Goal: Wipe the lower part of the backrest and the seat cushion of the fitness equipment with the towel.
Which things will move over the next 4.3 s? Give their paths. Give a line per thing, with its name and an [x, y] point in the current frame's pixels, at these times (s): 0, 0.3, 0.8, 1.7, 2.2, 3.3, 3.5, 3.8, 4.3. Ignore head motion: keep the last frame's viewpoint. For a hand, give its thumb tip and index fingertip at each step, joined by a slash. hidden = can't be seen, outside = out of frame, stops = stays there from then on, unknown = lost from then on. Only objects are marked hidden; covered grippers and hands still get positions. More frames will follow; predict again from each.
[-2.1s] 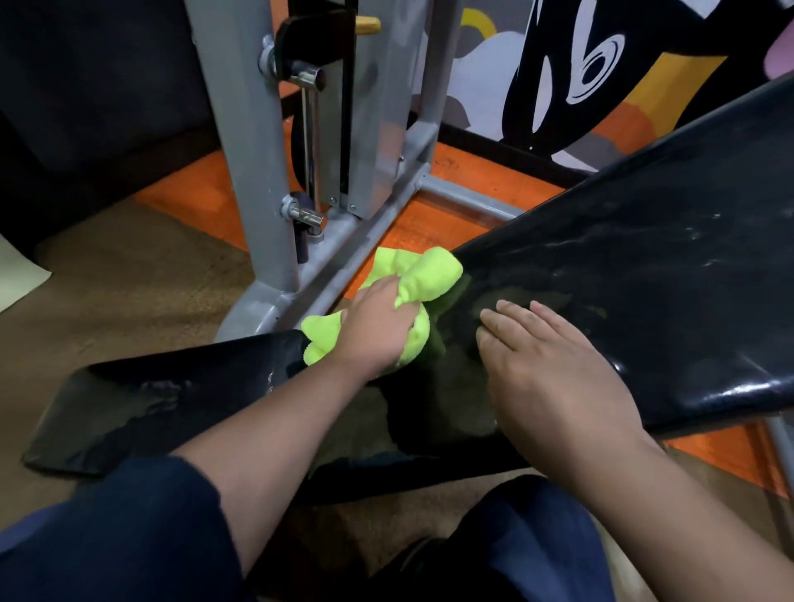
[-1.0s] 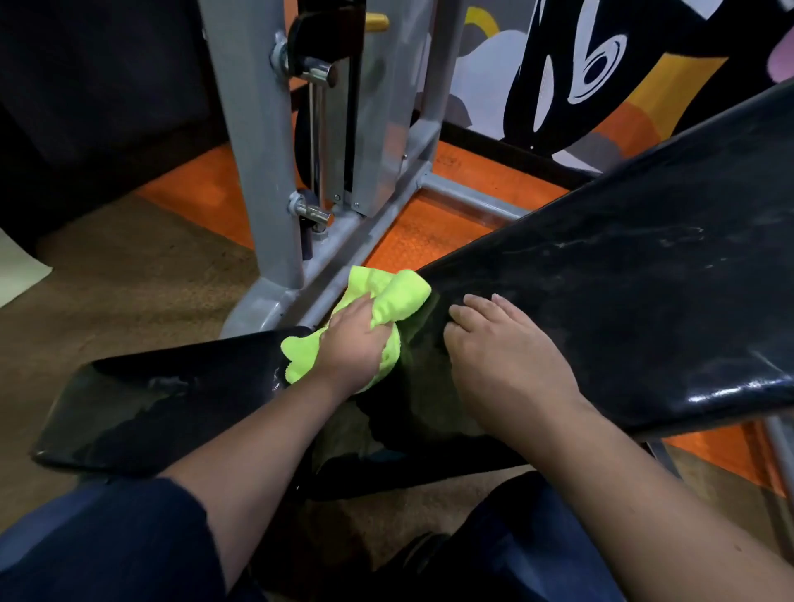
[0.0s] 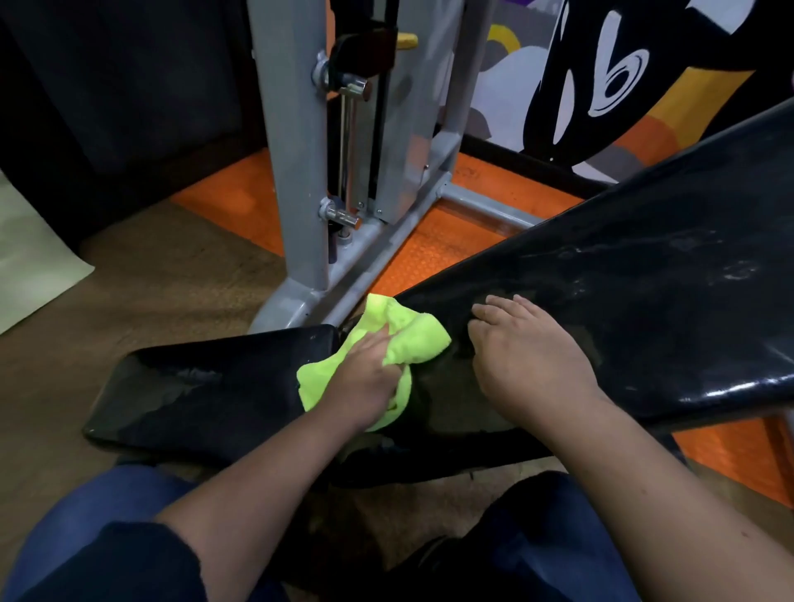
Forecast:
neon green towel: [376, 357] [381, 371] [372, 398] [367, 437] [374, 476] [373, 474] [366, 448] [367, 437] [368, 398]
left hand: [396, 362]/[404, 322] [402, 375]/[416, 332] [394, 406]/[407, 359] [393, 459]/[399, 400] [381, 515]/[407, 437] [392, 505]/[396, 434] [395, 464]/[392, 412] [394, 446]/[394, 397] [386, 397]/[398, 349]
right hand: [477, 334]/[460, 318] [475, 336]/[460, 319] [477, 336]/[461, 322] [477, 340]/[462, 328] [476, 342]/[464, 327] [436, 371]/[431, 342] [432, 372]/[422, 333] [431, 372]/[423, 333] [438, 373]/[438, 349]

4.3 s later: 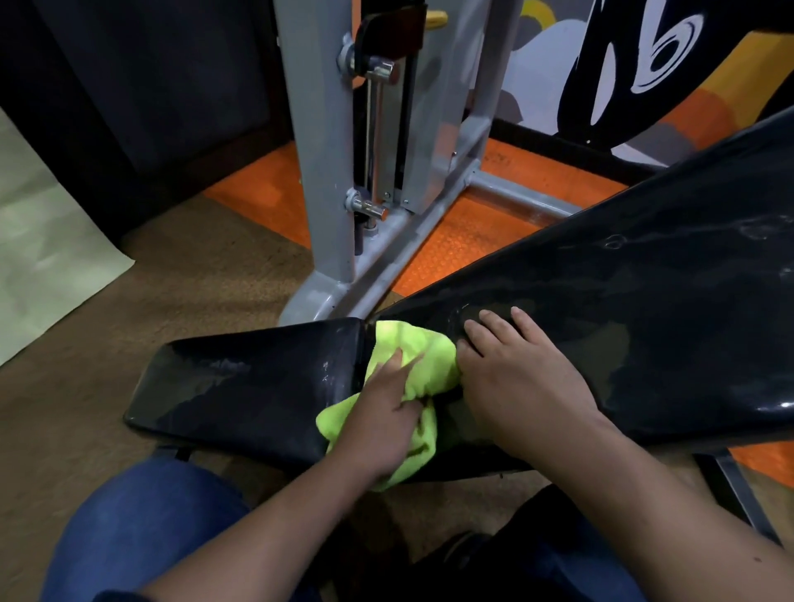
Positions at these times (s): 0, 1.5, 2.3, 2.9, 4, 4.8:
neon green towel: [395, 395] [389, 326] [393, 326] [315, 335] [311, 356] [315, 361]
left hand: [414, 393]/[426, 345] [397, 318]/[410, 311] [392, 321]/[416, 304] [345, 337]/[359, 320] [332, 370]/[355, 347] [336, 377]/[353, 353]
right hand: [469, 371]/[468, 345] [470, 365]/[473, 353] [472, 366]/[475, 354] [469, 371]/[473, 352] [423, 372]/[421, 354] [425, 373]/[423, 356]

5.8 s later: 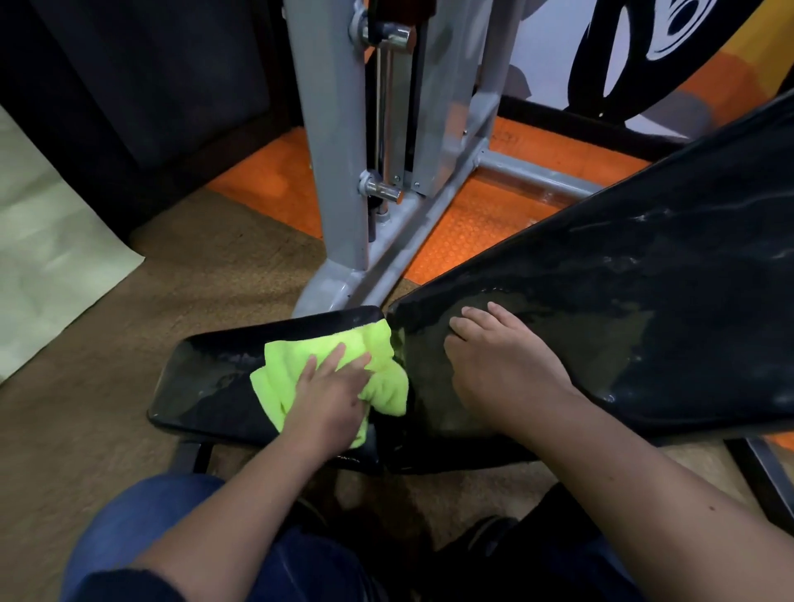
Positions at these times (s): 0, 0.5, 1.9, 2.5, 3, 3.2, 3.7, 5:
neon green towel: [330, 377] [333, 404] [283, 416] [291, 403] [297, 375] [304, 375] [311, 358] [312, 333]
left hand: [348, 394]/[373, 365] [351, 426]/[378, 390] [298, 445]/[332, 386] [308, 428]/[345, 378] [305, 397]/[343, 359] [313, 396]/[350, 360] [328, 377]/[356, 344] [334, 345]/[356, 315]
right hand: [452, 358]/[445, 334] [456, 359]/[447, 342] [449, 355]/[438, 339] [418, 388]/[412, 377] [412, 383]/[405, 372] [411, 387]/[404, 373] [421, 396]/[421, 389] [414, 394]/[411, 379]

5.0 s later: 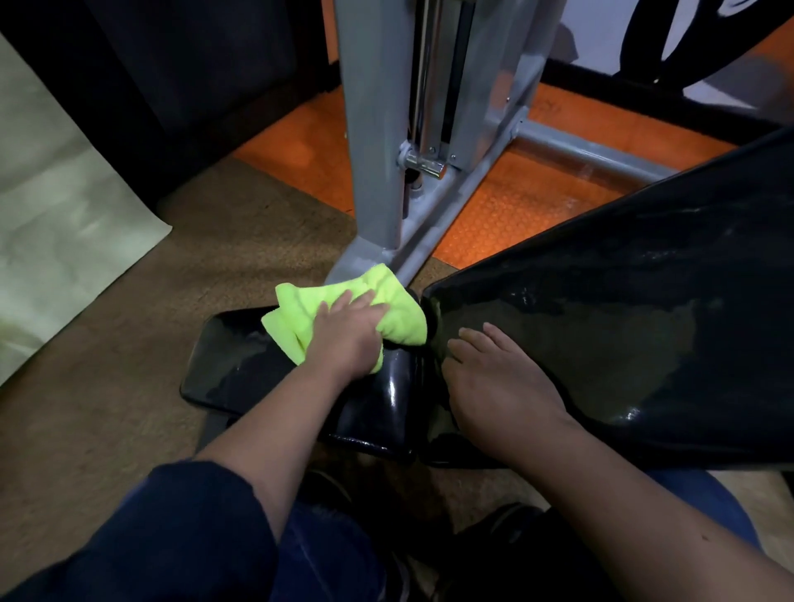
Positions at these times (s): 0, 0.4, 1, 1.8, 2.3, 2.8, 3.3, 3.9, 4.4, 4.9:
neon green towel: [345, 315] [337, 318] [318, 319] [312, 345] [309, 364] [311, 394] [304, 416] [277, 407] [279, 368] [287, 346]
left hand: [367, 329]/[391, 298] [357, 330]/[377, 302] [340, 330]/[362, 300] [335, 367]/[359, 327] [326, 388]/[356, 345] [322, 422]/[358, 373] [312, 449]/[349, 396] [289, 436]/[325, 384] [298, 392]/[328, 348] [312, 365]/[335, 326]
right hand: [454, 388]/[450, 370] [452, 385]/[448, 366] [453, 386]/[447, 366] [451, 382]/[443, 364] [450, 378]/[438, 360] [453, 382]/[439, 358] [449, 384]/[436, 360] [448, 386]/[433, 360] [447, 386]/[433, 364] [446, 390]/[434, 369]

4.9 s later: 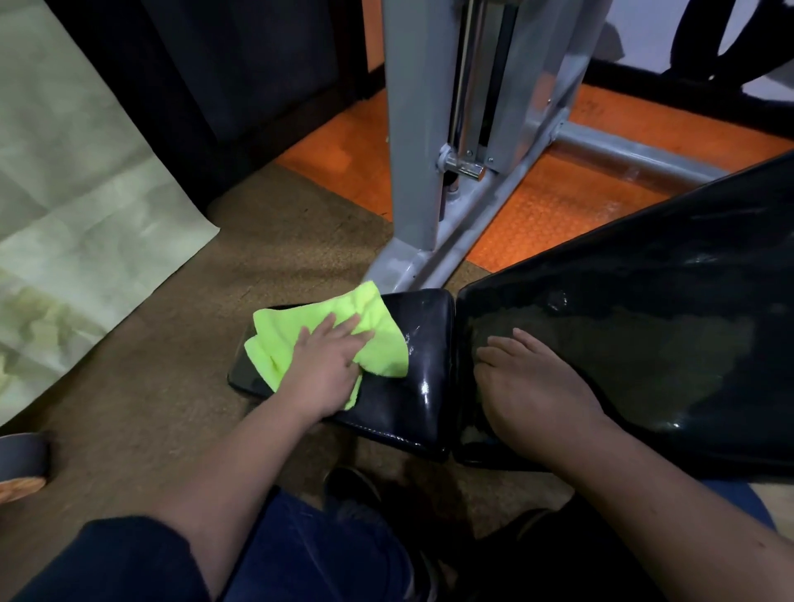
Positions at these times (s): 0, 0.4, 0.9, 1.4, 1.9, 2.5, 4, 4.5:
neon green towel: [326, 340] [330, 338] [326, 338] [334, 329] [327, 323] [318, 338] [297, 369] [300, 390]
left hand: [350, 360]/[372, 324] [351, 358]/[368, 314] [364, 351]/[359, 314] [368, 340]/[367, 309] [363, 320]/[357, 300] [352, 348]/[349, 321] [336, 380]/[328, 343] [331, 406]/[323, 364]
right hand: [481, 388]/[469, 368] [481, 385]/[469, 371] [489, 396]/[484, 382] [491, 400]/[487, 385] [494, 402]/[490, 388] [493, 397]/[488, 386] [418, 387]/[410, 363] [418, 391]/[407, 355]

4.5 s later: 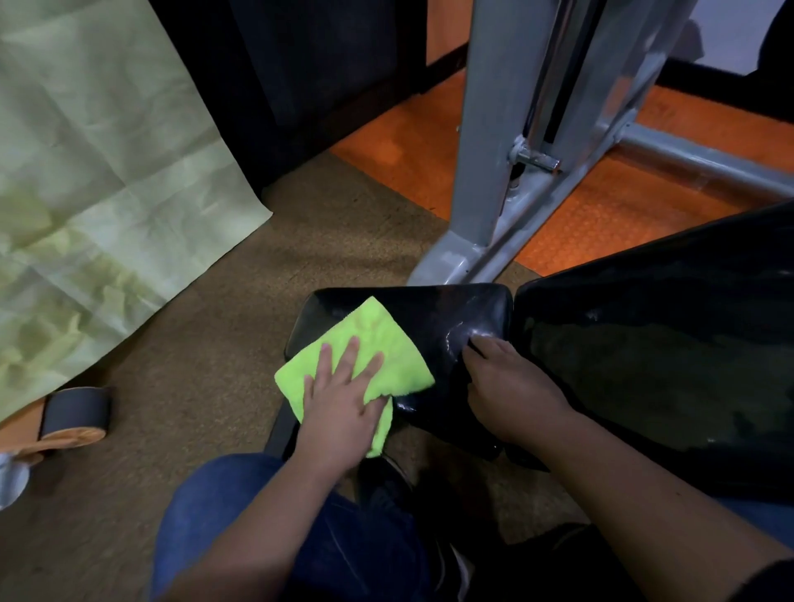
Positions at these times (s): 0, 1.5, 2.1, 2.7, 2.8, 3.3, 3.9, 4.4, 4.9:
neon green towel: [355, 370] [342, 323] [341, 314] [334, 309] [334, 307] [384, 306] [492, 304] [517, 174] hidden
left hand: [385, 389]/[379, 347] [375, 337]/[377, 303] [374, 321]/[375, 295] [362, 312]/[358, 293] [352, 309]/[348, 292] [386, 290]/[399, 286] [409, 266]/[442, 259] [468, 154]/[477, 103] unknown
right hand: [474, 384]/[463, 347] [470, 379]/[465, 343] [471, 372]/[461, 330] [471, 369]/[462, 325] [471, 370]/[460, 325] [366, 293]/[362, 300] [563, 249]/[508, 241] [580, 171]/[574, 145] unknown

